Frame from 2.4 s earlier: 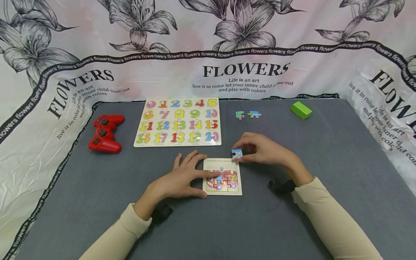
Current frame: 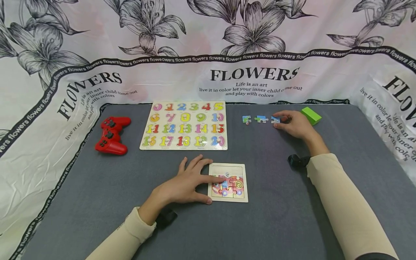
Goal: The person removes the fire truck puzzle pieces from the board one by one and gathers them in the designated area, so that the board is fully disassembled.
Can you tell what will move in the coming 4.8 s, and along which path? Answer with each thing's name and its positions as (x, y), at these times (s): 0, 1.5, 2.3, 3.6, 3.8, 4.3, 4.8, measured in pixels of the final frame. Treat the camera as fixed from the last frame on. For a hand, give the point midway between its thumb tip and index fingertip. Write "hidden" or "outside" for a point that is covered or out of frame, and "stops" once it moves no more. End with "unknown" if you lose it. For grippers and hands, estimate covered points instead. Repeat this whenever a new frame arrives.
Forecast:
right hand: (276, 120) (270, 122) (242, 150) (229, 172) (227, 175) stops

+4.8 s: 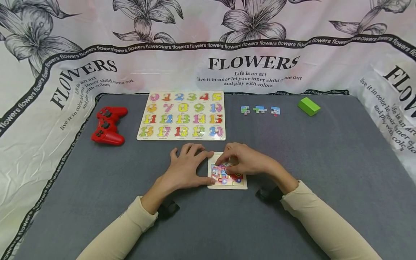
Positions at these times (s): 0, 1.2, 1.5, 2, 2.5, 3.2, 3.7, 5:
red truck cab puzzle piece: (216, 170) (216, 170) (217, 170) (215, 169) (215, 167) (235, 133) (245, 125) (246, 123)
right hand: (224, 169) (224, 168) (224, 168) (220, 168) (220, 165) (240, 131) (249, 122) (250, 120)

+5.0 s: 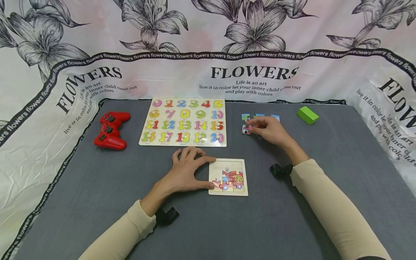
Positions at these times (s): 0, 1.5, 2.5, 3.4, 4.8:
right hand: (250, 127) (251, 129) (253, 127) (235, 167) (231, 173)

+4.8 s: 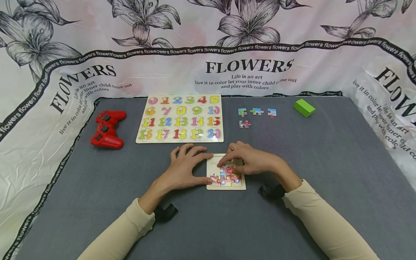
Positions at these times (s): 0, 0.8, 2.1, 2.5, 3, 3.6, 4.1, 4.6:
red and blue puzzle piece: (226, 172) (226, 172) (225, 171) (225, 169) (235, 148) (253, 134) (264, 127) (260, 126)
right hand: (228, 168) (227, 173) (228, 168) (225, 167) (235, 146) (255, 131) (265, 124) (261, 123)

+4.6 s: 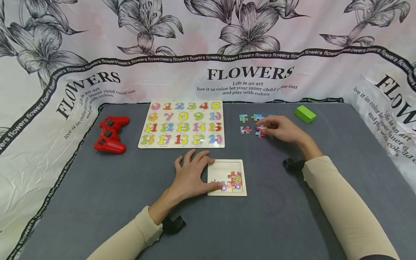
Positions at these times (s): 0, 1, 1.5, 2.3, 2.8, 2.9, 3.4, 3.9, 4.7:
right hand: (262, 128) (264, 132) (264, 128) (254, 144) (241, 163) (239, 168) (238, 177) stops

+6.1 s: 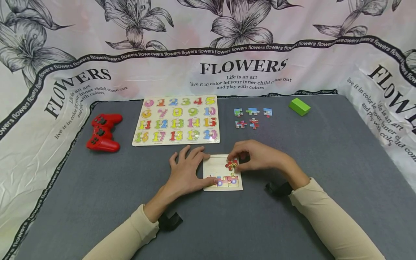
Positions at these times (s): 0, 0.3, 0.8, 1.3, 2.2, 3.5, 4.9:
red puzzle piece with yellow hose: (232, 165) (232, 165) (232, 163) (245, 143) (270, 130) (268, 124) hidden
right hand: (234, 167) (234, 167) (235, 165) (249, 145) (274, 130) (272, 124) (255, 127)

